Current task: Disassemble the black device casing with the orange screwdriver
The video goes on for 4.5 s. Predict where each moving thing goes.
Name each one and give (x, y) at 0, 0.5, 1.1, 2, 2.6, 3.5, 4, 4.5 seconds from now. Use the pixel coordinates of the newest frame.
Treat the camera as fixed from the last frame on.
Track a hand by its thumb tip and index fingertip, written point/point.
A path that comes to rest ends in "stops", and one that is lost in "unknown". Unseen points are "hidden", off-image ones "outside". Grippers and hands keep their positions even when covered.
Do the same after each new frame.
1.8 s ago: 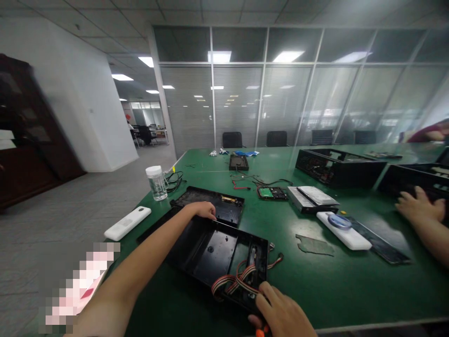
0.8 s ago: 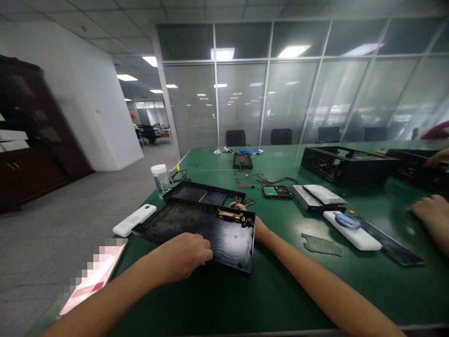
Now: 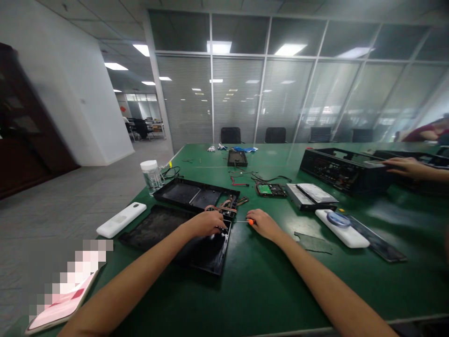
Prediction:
orange-handled screwdriver: (250, 222) (251, 220) (253, 216) (245, 220) (228, 214) (229, 214) (232, 202) (264, 153)
left hand: (219, 232)/(225, 230) (222, 232)/(220, 234) (224, 230)/(225, 232) (223, 232)/(225, 224) (223, 231)/(228, 217) (222, 231)/(229, 213) (223, 230)/(230, 217) (221, 235)/(231, 227)
right hand: (251, 223)/(247, 220) (251, 221)/(247, 221) (251, 216)/(250, 218) (254, 210)/(253, 217) (227, 202)/(230, 202) (226, 200)/(235, 202) (232, 192)/(239, 195) (267, 167)/(265, 166)

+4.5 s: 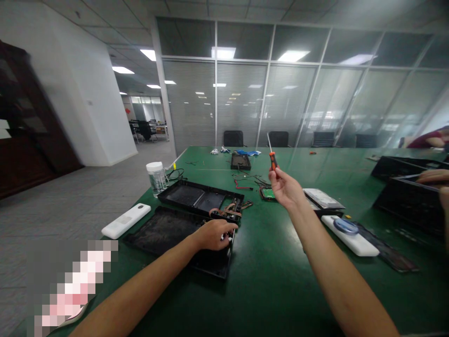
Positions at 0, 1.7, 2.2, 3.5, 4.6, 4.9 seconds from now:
orange-handled screwdriver: (272, 157) (250, 223) (261, 212) (258, 215) (259, 220) (257, 221)
black casing with ribbon cables: (200, 198) (199, 253) (193, 240) stops
black casing panel with gold strip: (182, 239) (209, 206) stops
left hand: (227, 238)/(237, 230) (195, 298)/(198, 302) (197, 280)/(200, 267) (237, 230)/(238, 233) (237, 234)/(240, 235) (237, 234)/(241, 234)
right hand: (275, 171)/(273, 170) (254, 225)/(252, 219) (259, 216)/(258, 217) (254, 217)/(257, 227) (273, 206)/(269, 212) (269, 210)/(265, 214)

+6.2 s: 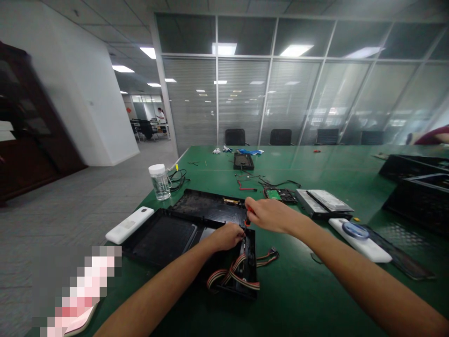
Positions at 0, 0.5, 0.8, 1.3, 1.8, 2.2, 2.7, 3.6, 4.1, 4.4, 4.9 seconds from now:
orange-handled screwdriver: (248, 219) (251, 226) (274, 215) (285, 238) outside outside (272, 309) (271, 229) (270, 232) stops
black casing with ribbon cables: (195, 242) (196, 244) (196, 241) (197, 246) (209, 253) (218, 260) (212, 255) (206, 203) stops
black casing panel with gold strip: (211, 207) (211, 207) (211, 207) (211, 207) (213, 205) (212, 207) (214, 196) (193, 245) stops
left hand: (241, 239)/(243, 242) (241, 239)/(243, 243) (243, 239)/(245, 241) (215, 230)/(217, 231) (223, 217)/(227, 209) (219, 225)/(218, 223) (220, 214)/(220, 212) (195, 273)/(197, 272) (236, 237)/(237, 239) (236, 238)/(233, 240) (238, 237)/(240, 239)
right hand: (246, 212)/(252, 209) (246, 213)/(260, 216) (286, 208)/(279, 214) (269, 235)/(271, 247) (266, 323)/(268, 320) (277, 320)/(278, 321) (275, 299)/(271, 296) (274, 226)/(267, 217) (266, 228)/(260, 226) stops

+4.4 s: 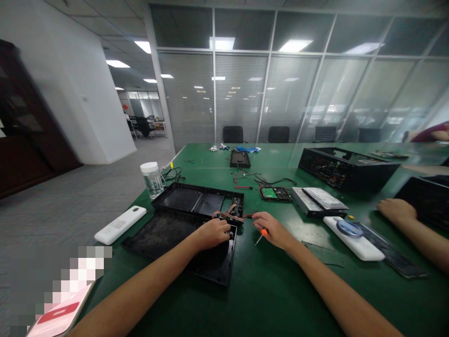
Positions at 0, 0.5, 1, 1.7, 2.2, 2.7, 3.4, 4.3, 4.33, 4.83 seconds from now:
orange-handled screwdriver: (264, 232) (264, 233) (265, 234) (265, 232) (261, 212) (263, 224) (251, 227) (237, 220) (238, 219) (243, 213)
left hand: (228, 238)/(225, 239) (230, 237)/(232, 239) (231, 240)/(232, 241) (233, 237)/(230, 239) (229, 237)/(231, 240) (230, 237)/(233, 232) (229, 237)/(237, 226) stops
right hand: (258, 228)/(253, 227) (257, 228)/(252, 227) (258, 228)/(253, 227) (258, 227)/(253, 227) (263, 220)/(264, 215) (271, 214)/(272, 220) (257, 220)/(258, 223) (235, 207)/(244, 209) (236, 207)/(245, 210) (244, 207)/(249, 212)

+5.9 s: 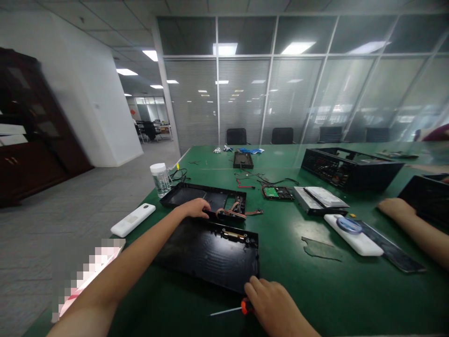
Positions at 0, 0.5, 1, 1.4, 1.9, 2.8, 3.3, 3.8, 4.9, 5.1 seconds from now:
orange-handled screwdriver: (243, 307) (239, 263) (262, 230) (275, 212) (262, 217) (275, 209) (277, 205) (268, 216) (255, 218) (256, 217)
black casing with ribbon cables: (204, 199) (204, 192) (201, 237) (199, 232) (197, 231) stops
black casing panel with gold strip: (207, 253) (208, 238) (215, 201) stops
left hand: (208, 217)/(210, 213) (215, 216)/(215, 213) (205, 274)/(205, 269) (197, 262)/(197, 256) (217, 218)/(216, 221) (238, 224)/(241, 225) (237, 227)/(240, 230) stops
right hand: (255, 298)/(246, 294) (246, 266)/(245, 261) (254, 224)/(247, 214) (272, 216)/(272, 217) (259, 219)/(260, 225) (272, 210)/(273, 215) (276, 210)/(279, 206) (278, 202)/(276, 207) (263, 210)/(264, 213) (263, 207)/(263, 210)

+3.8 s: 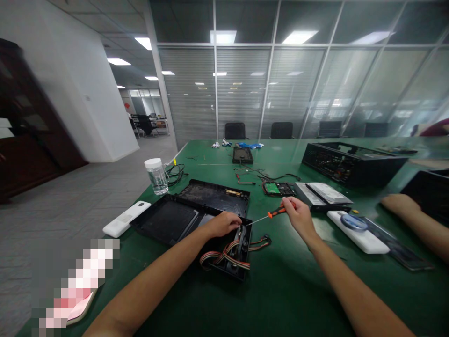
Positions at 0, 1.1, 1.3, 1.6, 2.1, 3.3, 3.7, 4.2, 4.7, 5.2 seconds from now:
orange-handled screwdriver: (272, 214) (258, 217) (259, 216) (259, 216) (246, 211) (269, 215) (290, 205) (250, 316) (250, 283) (249, 260)
black casing with ribbon cables: (194, 229) (194, 228) (195, 229) (194, 228) (195, 229) (194, 228) (195, 229) (195, 232) (203, 233) (210, 235)
black casing panel with gold strip: (215, 197) (215, 197) (215, 197) (215, 197) (215, 197) (215, 197) (215, 197) (215, 196) (215, 198) (210, 187)
left hand: (239, 227)/(242, 226) (239, 227)/(243, 228) (239, 228)/(244, 229) (239, 228)/(244, 229) (239, 227)/(242, 229) (239, 228)/(243, 228) (218, 223)/(221, 223) (224, 208)/(221, 212) (221, 216)/(219, 212) (218, 208)/(218, 204)
right hand: (283, 200)/(280, 205) (267, 209)/(267, 212) (267, 206)/(267, 209) (266, 206)/(267, 209) (247, 201)/(249, 200) (280, 201)/(275, 211) (274, 207)/(279, 210) (255, 299)/(237, 278) unknown

